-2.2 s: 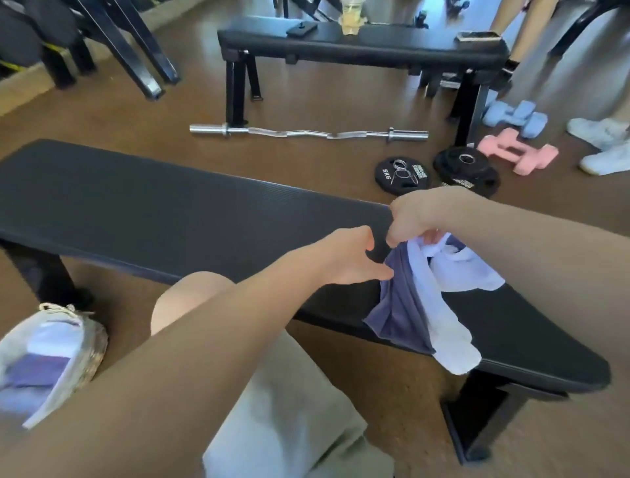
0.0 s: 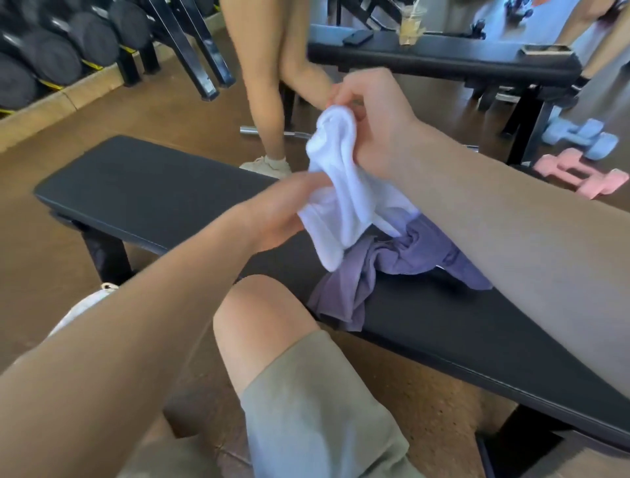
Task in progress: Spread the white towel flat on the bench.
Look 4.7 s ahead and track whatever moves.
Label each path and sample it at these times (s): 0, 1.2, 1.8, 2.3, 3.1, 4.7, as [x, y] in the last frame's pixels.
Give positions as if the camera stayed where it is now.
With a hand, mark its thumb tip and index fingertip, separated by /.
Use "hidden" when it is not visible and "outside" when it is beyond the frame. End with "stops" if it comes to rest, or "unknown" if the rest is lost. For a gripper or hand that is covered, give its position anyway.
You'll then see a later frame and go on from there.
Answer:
white towel: [345, 187] [279, 177] [218, 164] [240, 200] [222, 222] [217, 228]
purple towel: [399, 258] [353, 271] [396, 288] [378, 293] stops
left hand: [336, 186]/[347, 196] [230, 131]/[249, 139] [188, 88]/[190, 90] [225, 150]/[239, 160] [184, 188]/[186, 193] [172, 214]/[178, 219]
right hand: [337, 107]/[364, 106] [359, 239]/[351, 207] [413, 258]/[414, 245] [252, 174]/[247, 181] [229, 185]/[230, 190] [248, 207]/[254, 197]

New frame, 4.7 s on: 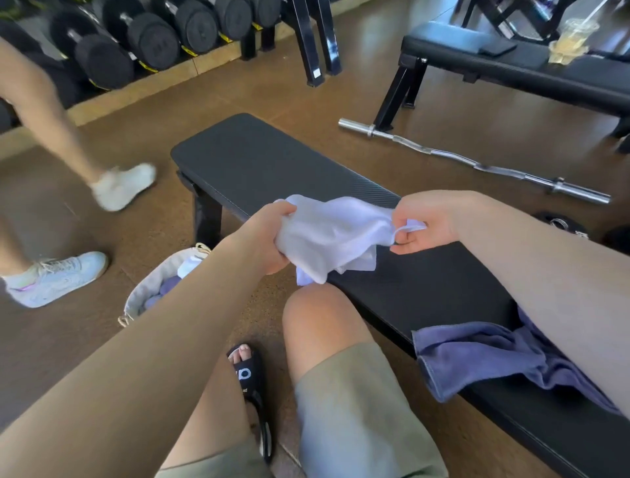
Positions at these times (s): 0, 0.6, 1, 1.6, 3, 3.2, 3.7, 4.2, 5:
white towel: [337, 235] [290, 156] [307, 176] [326, 199] [331, 229] [323, 228] [315, 226] [311, 225] [301, 210]
left hand: [301, 211]/[301, 215] [220, 88]/[244, 97] unknown
right hand: [372, 221]/[383, 214] [358, 102]/[352, 97] unknown

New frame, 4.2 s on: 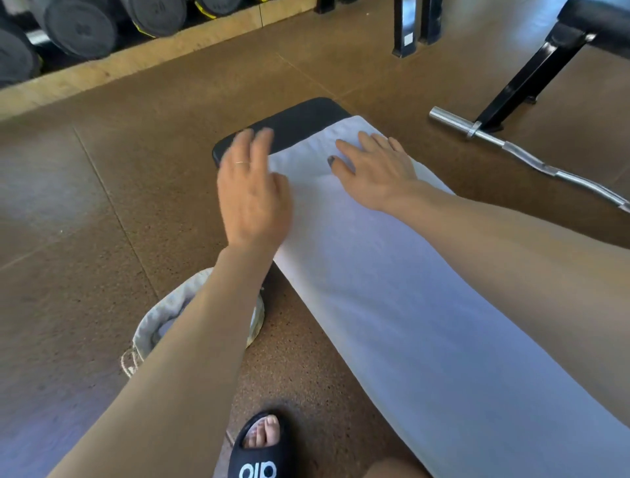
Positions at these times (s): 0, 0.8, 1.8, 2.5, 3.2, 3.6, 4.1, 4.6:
white towel: [404, 301] [391, 274] [390, 272] [391, 278] [427, 290] [454, 327] [477, 369] [475, 355]
left hand: [265, 178]/[263, 138] [297, 181]/[271, 154] [228, 181]/[217, 191] [312, 186]/[306, 157] [470, 313]/[462, 255] outside outside outside
right hand: [336, 158]/[341, 143] [376, 111]/[363, 105] [319, 136]/[322, 115] [352, 160]/[351, 139] [497, 318]/[503, 276] outside outside outside

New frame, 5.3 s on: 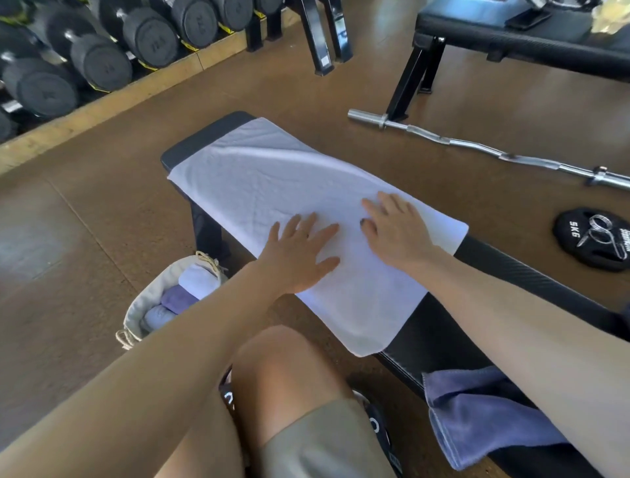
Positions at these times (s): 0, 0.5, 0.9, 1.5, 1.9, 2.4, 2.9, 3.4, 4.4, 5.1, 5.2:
white towel: [315, 222] [311, 236] [314, 233] [308, 224] [313, 221] [309, 224] [312, 213] [315, 220] [319, 227] [319, 220] [324, 223]
left hand: [336, 258]/[334, 222] [322, 227]/[308, 190] [302, 210]/[282, 179] [305, 213]/[283, 179] [304, 213]/[283, 180] [304, 213]/[283, 183] [349, 236]/[333, 196] [385, 383]/[394, 301] [377, 348]/[378, 339] [363, 326]/[357, 324] [372, 333]/[366, 332]
right hand: [365, 220]/[364, 204] [309, 170]/[313, 157] [271, 136]/[271, 149] [246, 129]/[243, 121] [278, 126]/[275, 115] [314, 163]/[309, 153] [393, 210]/[390, 192] [449, 224]/[457, 230] [460, 236]/[462, 212] [455, 227]/[457, 211] [462, 230]/[458, 215]

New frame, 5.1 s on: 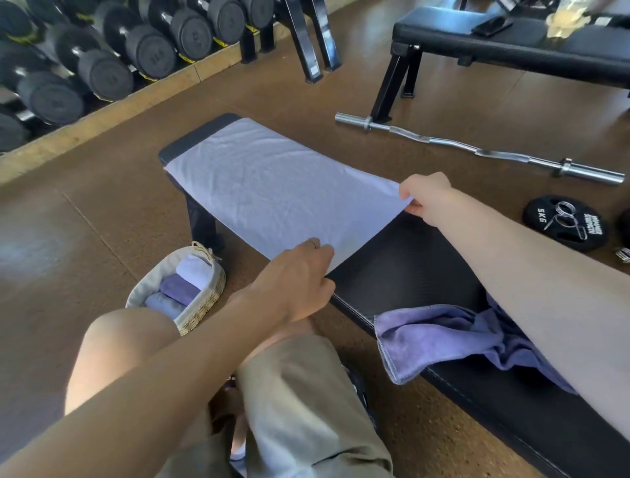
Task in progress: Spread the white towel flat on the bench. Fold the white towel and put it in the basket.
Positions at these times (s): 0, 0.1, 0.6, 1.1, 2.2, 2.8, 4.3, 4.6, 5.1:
white towel: [288, 192] [291, 193] [293, 198] [272, 185] [262, 189] [287, 199] [329, 234] [332, 232] [323, 228]
left hand: [321, 273]/[316, 270] [327, 276]/[322, 274] [324, 227]/[312, 233] [199, 186]/[198, 185] [222, 184]/[226, 195] [275, 255]/[277, 248] [249, 202]/[241, 198] [253, 204]/[245, 198] [242, 198]/[234, 203]
right hand: [406, 199]/[410, 187] [411, 201]/[410, 189] [435, 158]/[429, 149] [297, 112]/[296, 104] [285, 135]/[300, 138] [373, 179]/[378, 187] [337, 156]/[339, 160] [335, 154]/[336, 157] [337, 150]/[334, 152]

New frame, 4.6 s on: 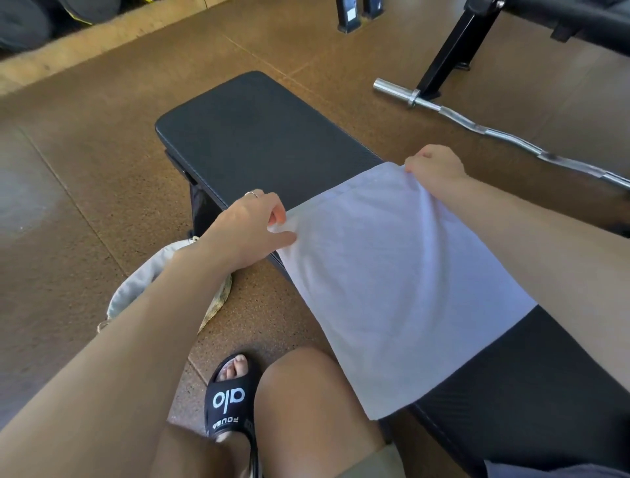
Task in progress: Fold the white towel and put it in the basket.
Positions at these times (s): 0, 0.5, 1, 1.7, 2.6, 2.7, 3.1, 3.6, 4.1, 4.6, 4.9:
white towel: [399, 283] [390, 278] [397, 274] [394, 267] [393, 267] [395, 262] [396, 259] [388, 265] [402, 249] [394, 254] [383, 252]
left hand: [294, 231]/[283, 222] [278, 221]/[266, 227] [275, 214]/[267, 223] [271, 215]/[264, 218] [276, 222]/[271, 218] [273, 221]/[271, 219] [253, 227]/[238, 234] [209, 212]/[178, 228] [191, 187]/[154, 196] [163, 188]/[135, 190] [136, 176]/[111, 173]
right hand: [411, 163]/[409, 165] [416, 160]/[412, 161] [416, 146]/[411, 146] [417, 140]/[417, 149] [399, 153]/[400, 153] [406, 145]/[403, 140] [453, 112]/[448, 110] [570, 77]/[577, 91] outside outside outside

